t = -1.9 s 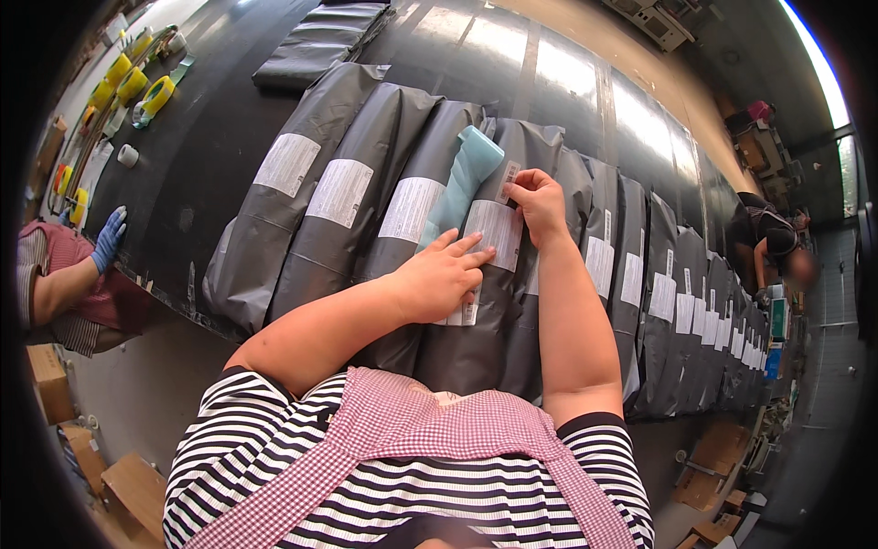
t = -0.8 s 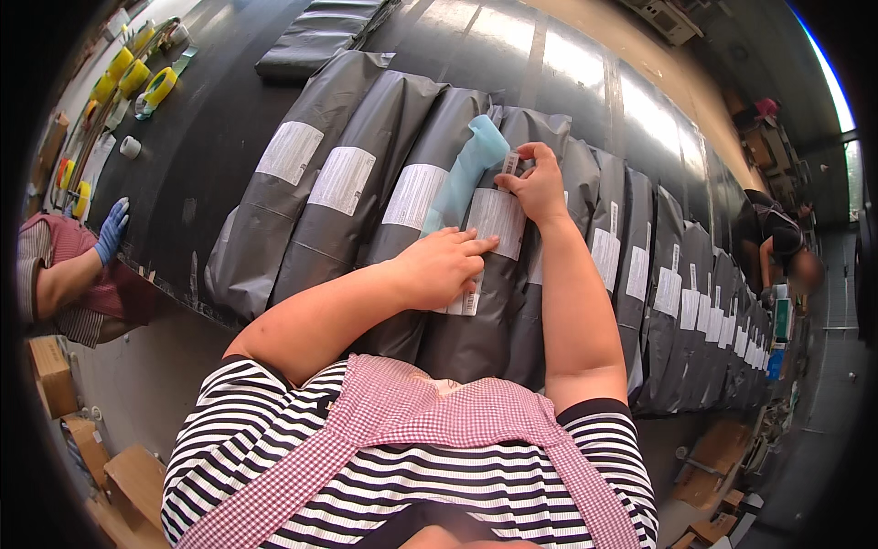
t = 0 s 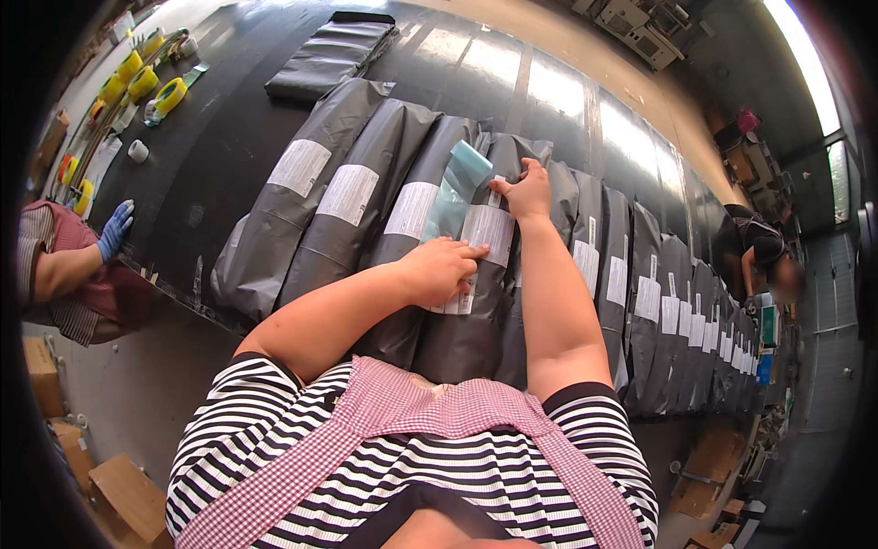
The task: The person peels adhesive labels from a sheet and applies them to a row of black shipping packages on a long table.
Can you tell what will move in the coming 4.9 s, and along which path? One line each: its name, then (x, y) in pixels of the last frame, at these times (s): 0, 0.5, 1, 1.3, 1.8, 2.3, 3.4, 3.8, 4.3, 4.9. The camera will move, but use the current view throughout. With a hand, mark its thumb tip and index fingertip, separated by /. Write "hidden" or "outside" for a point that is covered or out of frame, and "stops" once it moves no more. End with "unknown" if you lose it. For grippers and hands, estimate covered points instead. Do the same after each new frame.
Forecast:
light blue label backing strip: (454, 195) (433, 209) (433, 228) (374, 219) (353, 178) (342, 173) (342, 172) (346, 180) (338, 196) (319, 204)
small barcode label: hidden (463, 265) (465, 262) (469, 232) (450, 159) (445, 170) (445, 175) (443, 174) (441, 164) (441, 164)
left hand: (465, 290)/(457, 280) (452, 268)/(430, 263) (445, 269)/(432, 257) (366, 242)/(345, 239) (416, 254)/(401, 247) (416, 260)/(402, 254) (416, 264)/(401, 256) (419, 261)/(402, 256) (403, 253)/(386, 252) (371, 296)/(370, 242)
right hand: (494, 185)/(523, 162) (467, 279)/(475, 257) (457, 274)/(463, 263) (465, 238)/(466, 238) (443, 163)/(448, 159) (439, 172)/(444, 169) (444, 168)/(470, 141) (434, 185)/(461, 151) (442, 176)/(452, 160) (395, 257)/(397, 225)

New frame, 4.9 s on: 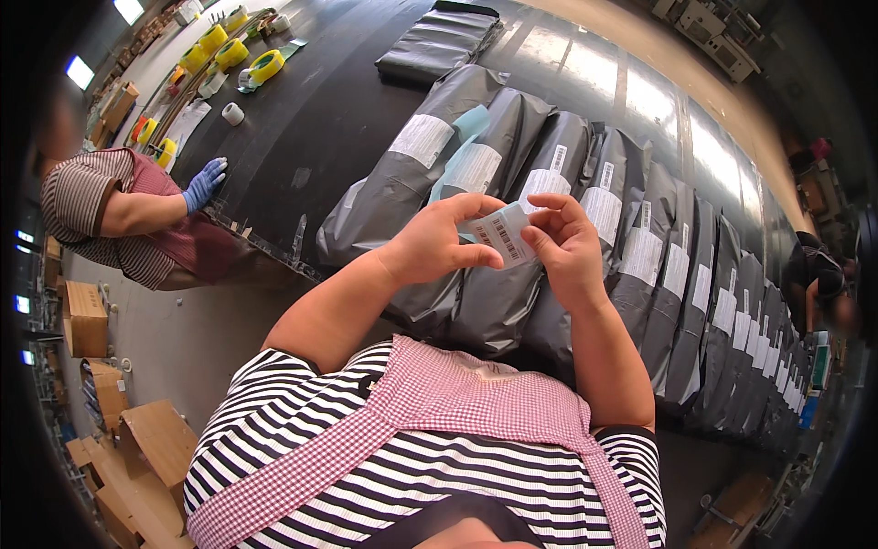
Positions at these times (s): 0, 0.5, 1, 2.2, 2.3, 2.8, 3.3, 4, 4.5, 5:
light blue label backing strip: (457, 172) (425, 187) (420, 166) (405, 195) (402, 197) (395, 148) (410, 161) (411, 161) (409, 162) hidden
small barcode label: (506, 239) hidden hidden (461, 188) (459, 187) (513, 133) (507, 134) (504, 136) stops
small barcode label: (487, 242) hidden hidden (448, 187) (444, 188) (452, 192) (460, 228) (459, 229) (461, 229) hidden
left hand: (502, 263)/(502, 214) (447, 220)/(444, 209) (455, 210)/(457, 198) (449, 184)/(429, 183) (446, 188)/(431, 184) (457, 186)/(462, 174) (471, 219)/(471, 210) stops
right hand: (524, 230)/(529, 201) (463, 231)/(468, 203) (463, 218)/(478, 192) (462, 181)/(468, 189) (460, 183)/(467, 188) (515, 130)/(518, 133) (501, 137)/(508, 133) stops

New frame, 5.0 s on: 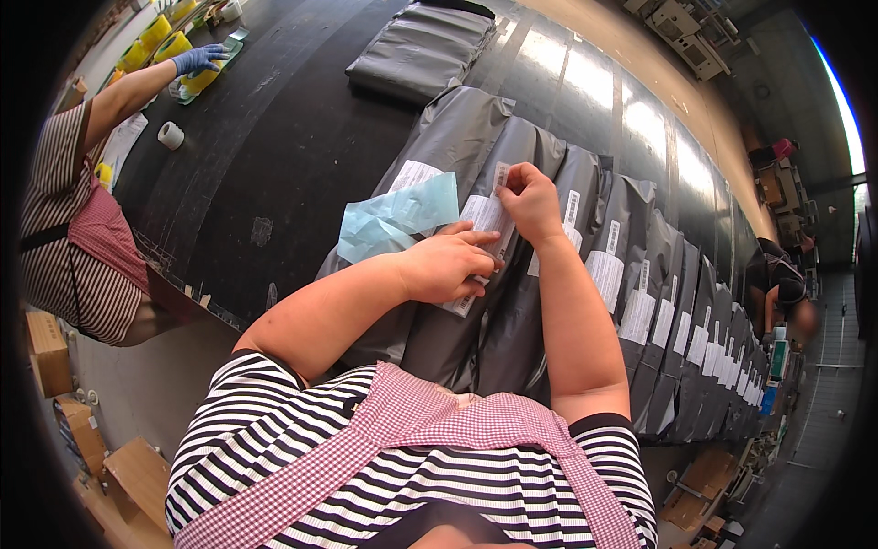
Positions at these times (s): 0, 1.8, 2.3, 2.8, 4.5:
light blue label backing strip: hidden (331, 266) (320, 243) (333, 204) (325, 220)
small barcode label: hidden (469, 260) (433, 281) (449, 148) (445, 154)
right hand: (499, 187)/(505, 180) (472, 280)/(484, 266) (445, 269)/(453, 269) (454, 151)/(464, 146) (457, 141)/(490, 128)

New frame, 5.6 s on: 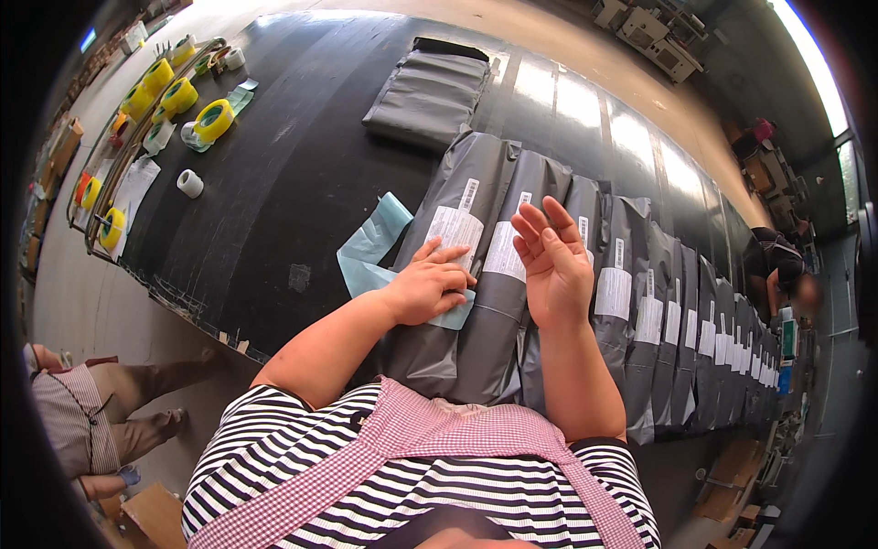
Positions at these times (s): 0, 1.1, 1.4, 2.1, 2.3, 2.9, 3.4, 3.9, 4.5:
light blue label backing strip: (368, 258) (474, 375) (449, 380) (510, 417) (571, 447) hidden hidden (668, 448) (733, 473)
left hand: (460, 301)/(457, 296) (433, 402)/(435, 395) (453, 411)/(464, 383) (533, 412)/(519, 418) (583, 445)/(599, 450) (642, 474)/(643, 466) (648, 469)/(656, 465) (650, 464)/(693, 441) (640, 388)/(650, 360)
right hand: (549, 230)/(547, 200) (498, 366)/(498, 357) (477, 388)/(472, 386) (522, 408)/(483, 391) (605, 424)/(531, 413) (663, 439)/(641, 429) (669, 450)/(658, 445) (667, 448)/(678, 425) (734, 473)/(753, 470)

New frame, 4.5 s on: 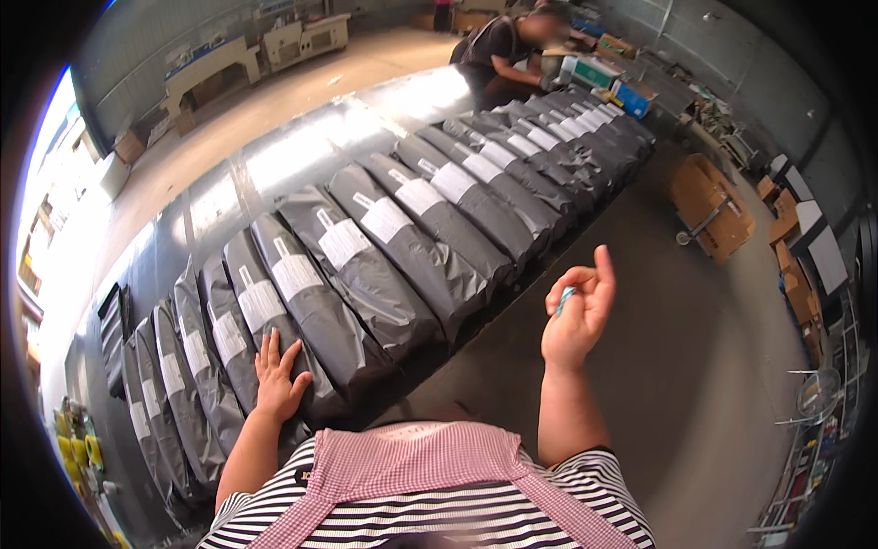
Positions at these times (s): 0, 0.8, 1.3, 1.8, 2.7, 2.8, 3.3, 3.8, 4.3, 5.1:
light blue label backing strip: (565, 299) (503, 264) hidden hidden (539, 337) hidden hidden hidden hidden hidden
left hand: (309, 376)/(294, 344) (315, 383)/(302, 364) stops
right hand: (574, 293)/(604, 247) (483, 266)/(480, 236) (498, 273)/(483, 265) (484, 305)/(467, 293) (547, 315)/(536, 323) (553, 290)/(535, 301) (503, 246)/(493, 253) (431, 180)/(437, 174) (442, 170)/(443, 160) (417, 178)/(410, 153)

